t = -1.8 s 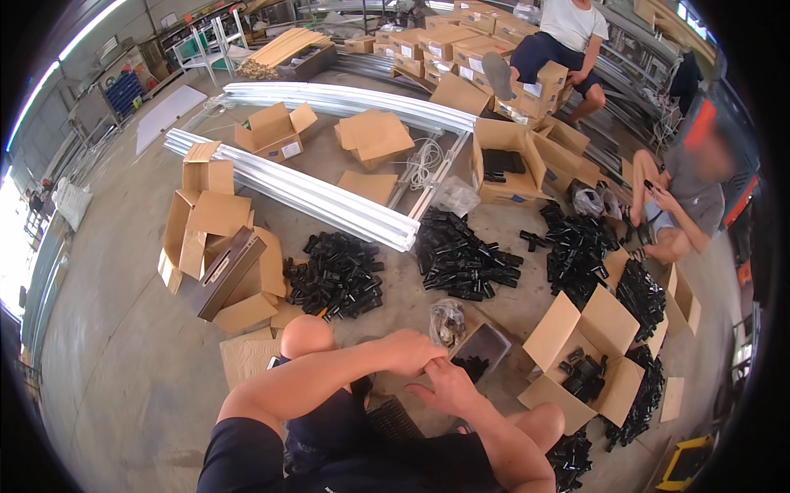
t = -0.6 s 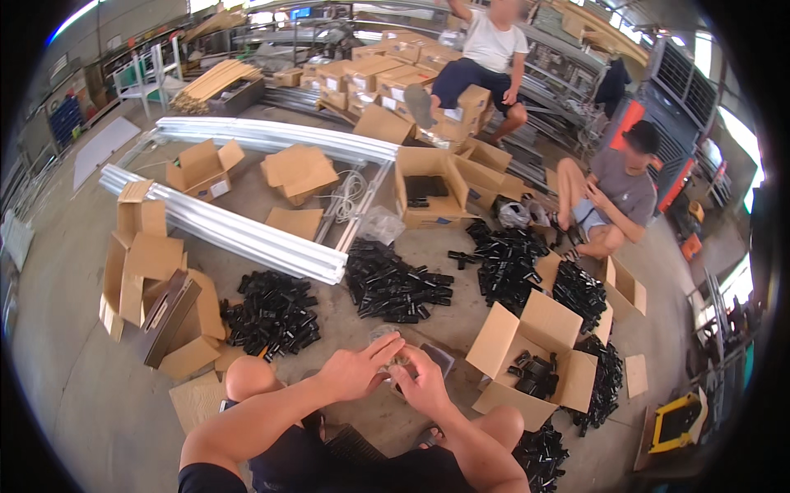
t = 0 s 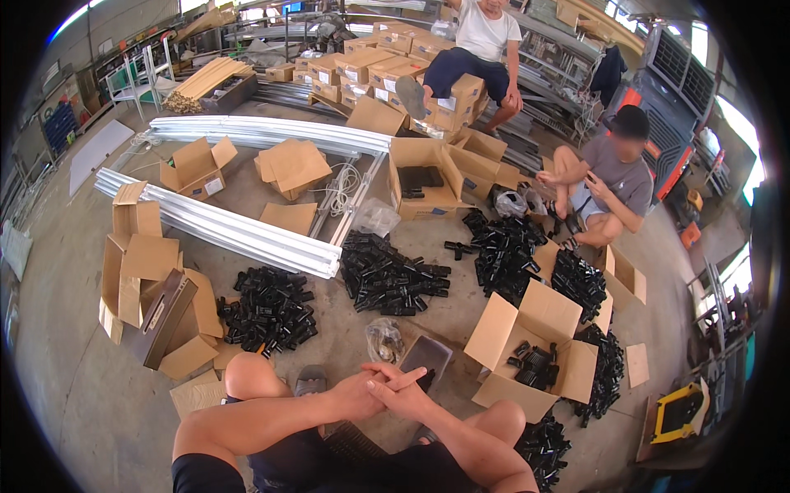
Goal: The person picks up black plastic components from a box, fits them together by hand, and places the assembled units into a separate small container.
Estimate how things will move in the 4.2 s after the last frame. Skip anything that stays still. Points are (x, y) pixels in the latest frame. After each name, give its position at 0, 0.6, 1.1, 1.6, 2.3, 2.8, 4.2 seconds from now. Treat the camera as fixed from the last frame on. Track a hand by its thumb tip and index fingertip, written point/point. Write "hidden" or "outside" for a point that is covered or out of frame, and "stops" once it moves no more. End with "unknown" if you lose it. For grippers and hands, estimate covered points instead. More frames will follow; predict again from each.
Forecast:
left hand: (394, 400)/(421, 372) (351, 364)/(370, 333) unknown
right hand: (368, 385)/(367, 368) (375, 366)/(379, 350) (345, 391)/(345, 370) (341, 398)/(340, 375) (361, 406)/(364, 392) (370, 407)/(349, 390) (355, 415)/(338, 398)

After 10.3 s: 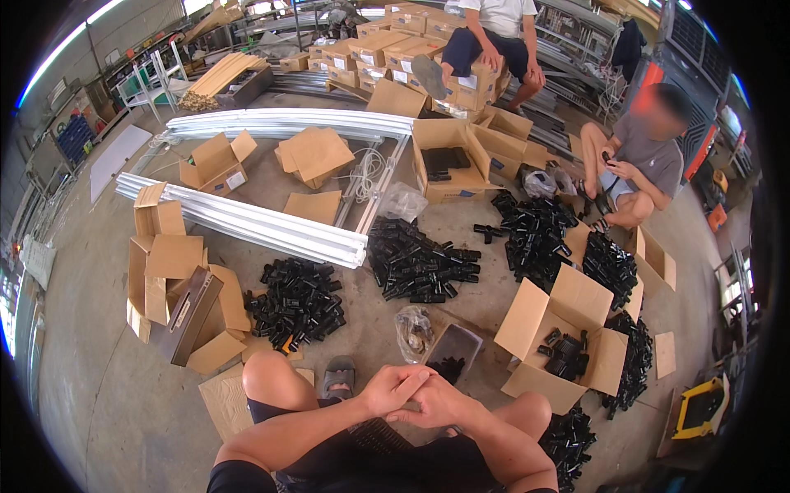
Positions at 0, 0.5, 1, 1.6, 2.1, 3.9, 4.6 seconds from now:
left hand: (423, 374)/(433, 375) (423, 374)/(433, 375) (423, 374)/(433, 376) (423, 373)/(433, 376) (422, 373)/(434, 376) (390, 362)/(432, 295) (358, 340)/(423, 296)
right hand: (391, 423)/(390, 399) (391, 423)/(390, 399) (390, 422)/(390, 399) (392, 422)/(391, 397) (391, 423)/(391, 398) (388, 413)/(391, 393) (398, 401)/(412, 382)

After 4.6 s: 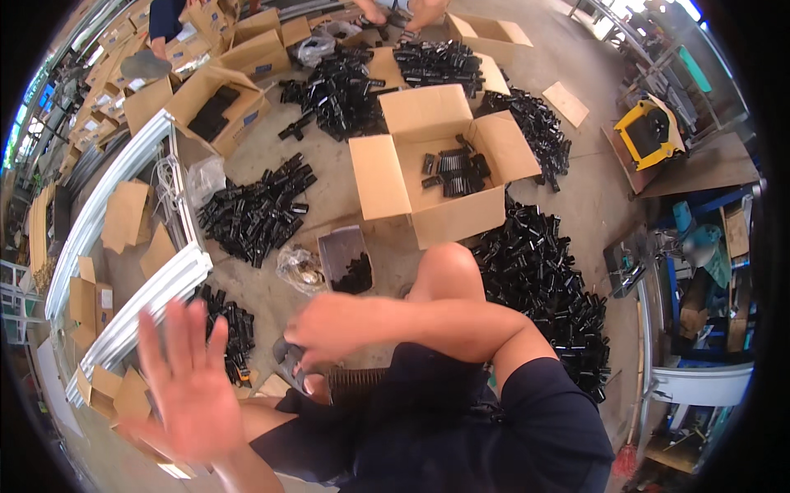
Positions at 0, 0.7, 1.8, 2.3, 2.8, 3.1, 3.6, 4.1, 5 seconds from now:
black plastic pipe clamp (paired halves): hidden (453, 185) (328, 198) (309, 245) (240, 307) (271, 288) (284, 277) (274, 278) (275, 274)
left hand: (142, 416)/(161, 315) (267, 297)/(277, 289) (320, 229)/(328, 218) (312, 240)/(322, 237) (231, 294)/(241, 285) (270, 293)/(274, 276) (278, 285)/(272, 270) (280, 283)/(266, 267) (289, 292)/(272, 272)
right hand: (310, 365)/(307, 336) (450, 180)/(463, 177) (346, 210)/(347, 201) (375, 193)/(375, 195) (335, 224)/(331, 211) (280, 306)/(282, 293) (287, 277)/(287, 268) (282, 268)/(279, 261) (274, 281)/(267, 259)

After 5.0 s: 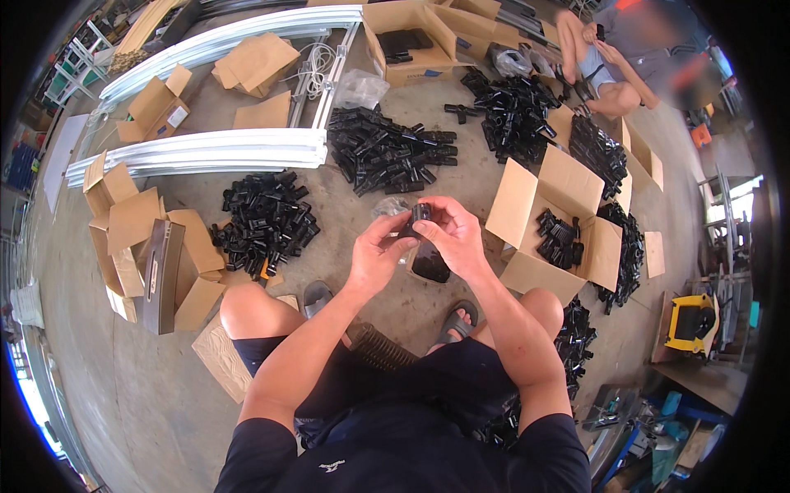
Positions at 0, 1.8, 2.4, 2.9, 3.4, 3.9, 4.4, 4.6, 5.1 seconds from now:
black plastic pipe clamp (paired halves): (416, 219) (427, 240) (418, 252) (404, 225) (419, 243) (419, 242) (418, 243) (420, 241) (416, 232)
right hand: (417, 225)/(420, 203) (422, 239)/(422, 218) (420, 235)/(417, 228) (423, 230)/(417, 215) (420, 238)/(422, 222) (415, 246)/(419, 225) (413, 253)/(416, 227) (417, 252)/(418, 227) (431, 231)/(430, 208)

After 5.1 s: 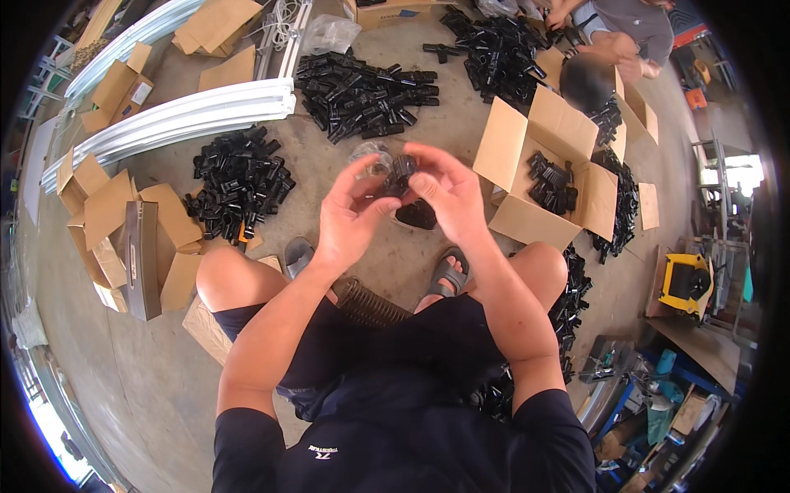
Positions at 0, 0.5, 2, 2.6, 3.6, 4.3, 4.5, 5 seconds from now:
black plastic pipe clamp (paired halves): (396, 176) (383, 165) hidden (343, 154) (315, 150) (354, 148) (377, 145) (384, 143)
small metal bolt: hidden hidden hidden hidden hidden (383, 137) (399, 144) (397, 152)
left hand: (394, 202)/(379, 159) (379, 191)/(351, 152) (370, 196)/(369, 146) (341, 173)/(332, 156) (315, 170)/(310, 158) (345, 154)/(345, 144) (367, 158)/(366, 146) (373, 162)/(373, 147)
right hand: (413, 174)/(411, 149) (423, 184)/(429, 182) (385, 184)/(378, 172) (398, 168)/(398, 168) (391, 198)/(396, 197) (404, 146)/(398, 133) (413, 157)/(409, 143) (403, 158)/(404, 149)

